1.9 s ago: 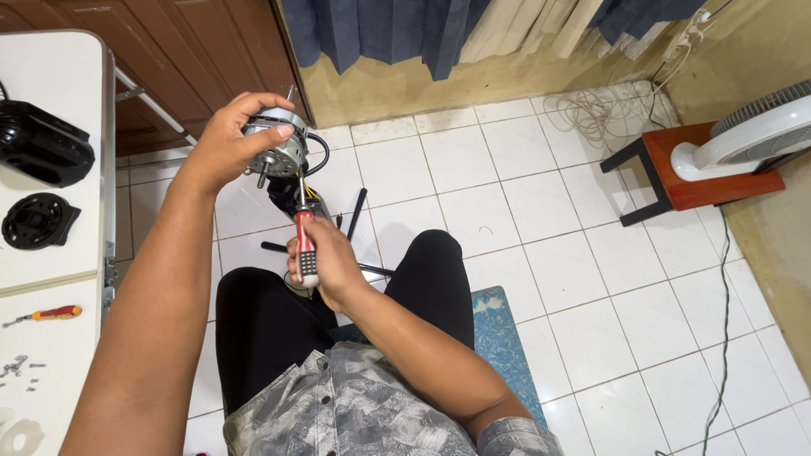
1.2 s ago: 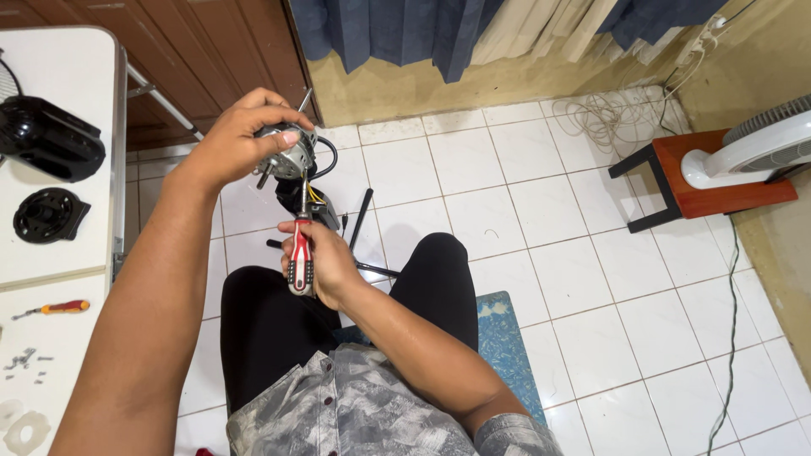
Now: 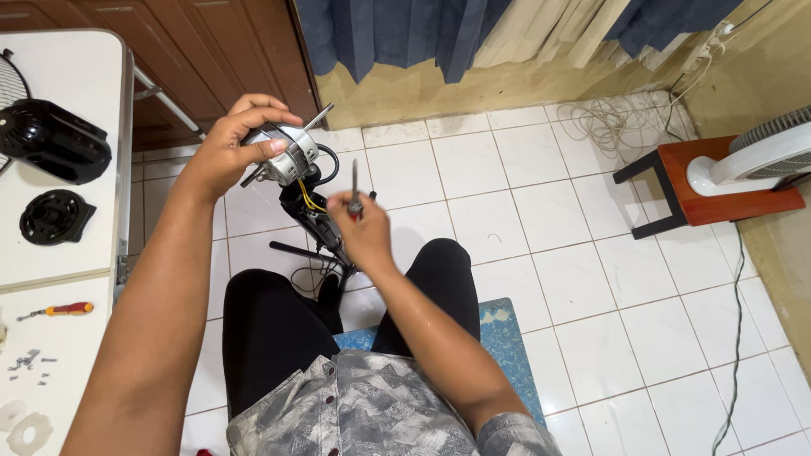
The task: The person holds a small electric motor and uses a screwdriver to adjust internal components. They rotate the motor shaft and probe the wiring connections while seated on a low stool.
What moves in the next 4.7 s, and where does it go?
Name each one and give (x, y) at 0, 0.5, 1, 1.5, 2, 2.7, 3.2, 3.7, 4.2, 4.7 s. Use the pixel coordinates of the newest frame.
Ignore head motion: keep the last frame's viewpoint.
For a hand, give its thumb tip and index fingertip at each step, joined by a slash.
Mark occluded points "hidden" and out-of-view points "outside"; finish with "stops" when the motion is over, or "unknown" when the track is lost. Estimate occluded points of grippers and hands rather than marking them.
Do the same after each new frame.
red and white screwdriver: (355, 203) (341, 180) (336, 178) (338, 175) (337, 173) (296, 236) (238, 242) (243, 237) (249, 232) (249, 229)
left hand: (282, 148)/(293, 129) (266, 139)/(274, 113) (265, 142)/(270, 117) (264, 194)/(250, 186) (325, 236)/(316, 202) (283, 269)/(289, 234) (243, 252)/(234, 239) (249, 245)/(240, 231) (254, 242)/(245, 228) (254, 237)/(247, 225)
right hand: (333, 205)/(331, 205) (319, 178)/(318, 170) (311, 174)/(311, 178) (310, 178)/(309, 183) (310, 174)/(311, 180) (319, 179)/(308, 181) (308, 178)/(307, 182) stops

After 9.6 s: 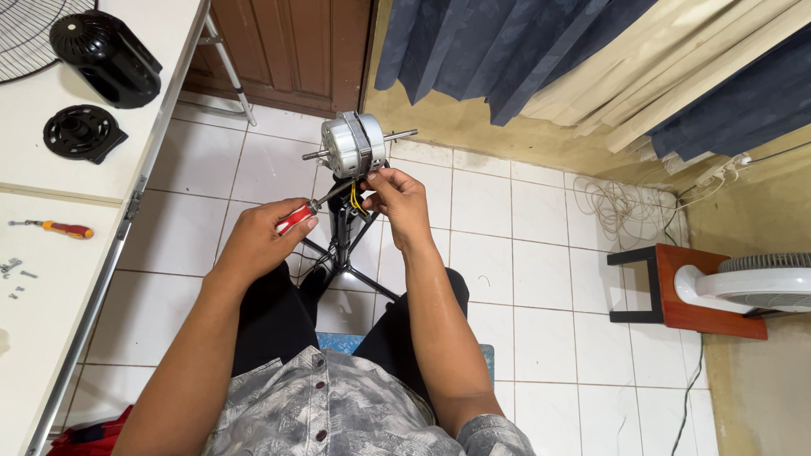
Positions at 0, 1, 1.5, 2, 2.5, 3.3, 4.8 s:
silver electric fan motor: (352, 146) (354, 147) (351, 145) (351, 144) (353, 143) (355, 140) (386, 148)
red and white screwdriver: (309, 208) (313, 209) (312, 208) (317, 215) (320, 215) (304, 214) (391, 206)
black fan stand: (341, 233) (341, 233) (341, 233) (341, 233) (341, 233) (341, 233) (351, 198)
left hand: (312, 222)/(309, 208) (315, 223)/(310, 209) (316, 223)/(311, 208) (320, 229)/(318, 214) (323, 229)/(320, 211) (308, 228)/(303, 211) (387, 236)/(394, 196)
right hand: (373, 175)/(368, 178) (374, 175)/(370, 179) (373, 173)/(368, 177) (373, 173)/(369, 176) (374, 172)/(370, 174) (376, 170)/(369, 169) (396, 202)/(393, 191)

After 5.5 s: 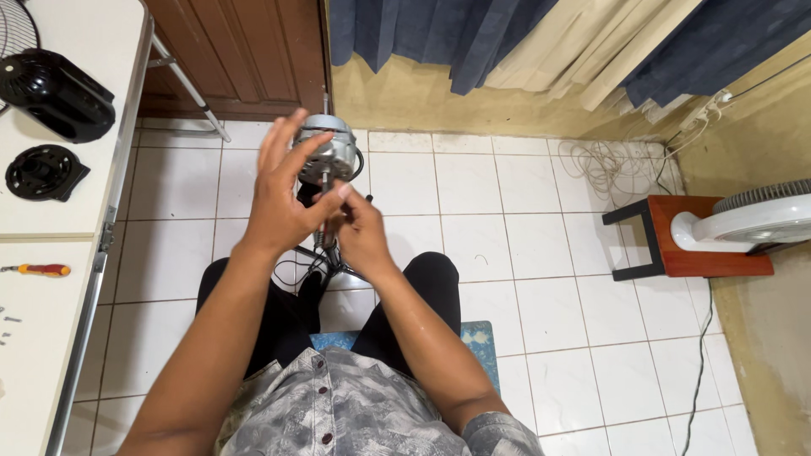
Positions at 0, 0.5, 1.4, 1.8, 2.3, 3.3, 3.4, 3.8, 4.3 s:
silver electric fan motor: (324, 149) (310, 142) (300, 148) (303, 161) (311, 147) (311, 136) (313, 135) (317, 139) (318, 139)
red and white screwdriver: (329, 225) (363, 197) (373, 179) (370, 196) (363, 192) (403, 221) (389, 225) (347, 210) (342, 204)
black fan stand: (323, 247) (327, 225) (326, 226) (329, 225) (331, 221) (328, 220) (327, 219) (320, 219) (316, 221)
left hand: (345, 191)/(327, 141) (296, 163)/(299, 136) (255, 118)/(276, 122) (287, 182)/(288, 169) (294, 172)/(295, 144) (299, 163)/(290, 140) (300, 163)/(290, 142) (303, 167)/(290, 149) (304, 170)/(292, 153)
right hand: (334, 212)/(324, 186) (363, 195)/(356, 178) (344, 172)/(346, 173) (344, 184)/(346, 187) (339, 185)/(344, 184) (390, 230)/(388, 201) (382, 236)/(383, 204) (348, 223)/(346, 196) (342, 215)/(340, 189)

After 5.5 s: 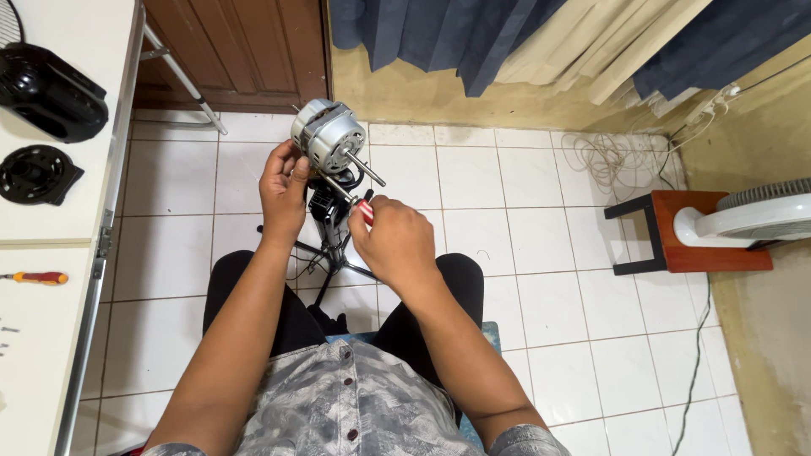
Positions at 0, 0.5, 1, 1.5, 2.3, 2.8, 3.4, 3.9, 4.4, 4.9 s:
silver electric fan motor: (328, 136) (326, 129) (320, 124) (327, 131) (333, 129) (336, 133) (345, 148) (341, 141) stops
red and white screwdriver: (356, 204) (352, 210) (401, 210) (375, 184) (395, 210) (388, 215) (399, 197) (411, 173) (409, 171) (416, 168)
left hand: (306, 160)/(300, 141) (303, 153)/(303, 132) (297, 147)/(300, 125) (302, 157)/(305, 128) (317, 134)/(327, 106) (329, 147)/(322, 119) (338, 187)/(316, 142) (312, 190)/(308, 145) (333, 183)/(315, 140) (329, 161)/(324, 119)
right hand: (354, 210)/(373, 219) (347, 223)/(367, 216) (389, 224)/(404, 216) (368, 191)/(378, 190) (389, 218)/(391, 205) (377, 224)/(386, 210) (380, 201)/(389, 206) (396, 178)/(405, 186) (394, 176)/(403, 183) (400, 173)/(406, 176)

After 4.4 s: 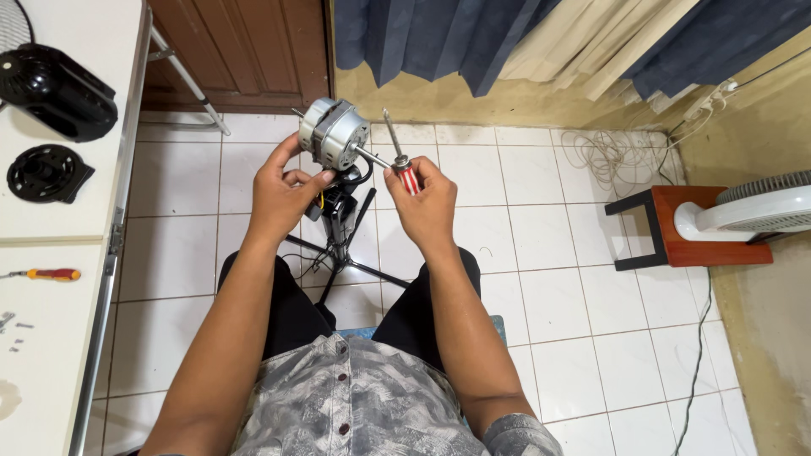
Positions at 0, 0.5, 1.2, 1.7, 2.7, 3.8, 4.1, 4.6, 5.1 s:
silver electric fan motor: (333, 134) (337, 135) (336, 144) (334, 139) (339, 141) (345, 134) (345, 122) (343, 118) (343, 113)
red and white screwdriver: (403, 165) (409, 162) (414, 159) (411, 161) (391, 189) (403, 212) (409, 209) (396, 188) (395, 185)
black fan stand: (337, 220) (337, 220) (337, 220) (337, 220) (337, 220) (357, 205) (356, 197) (359, 196) (352, 191)
left hand: (329, 178)/(309, 137) (323, 157)/(318, 116) (309, 156)/(295, 133) (324, 147)/(312, 122) (329, 114)/(342, 124) (339, 109)/(343, 99) (339, 94)/(347, 88) (334, 83)/(344, 78) (333, 76)/(342, 75)
right hand: (388, 170)/(398, 177) (395, 167)/(401, 170) (398, 164)/(403, 168) (394, 164)/(400, 171) (375, 196)/(383, 191) (398, 222)/(417, 193) (404, 219)/(412, 203) (398, 208)/(400, 182) (396, 201)/(398, 178)

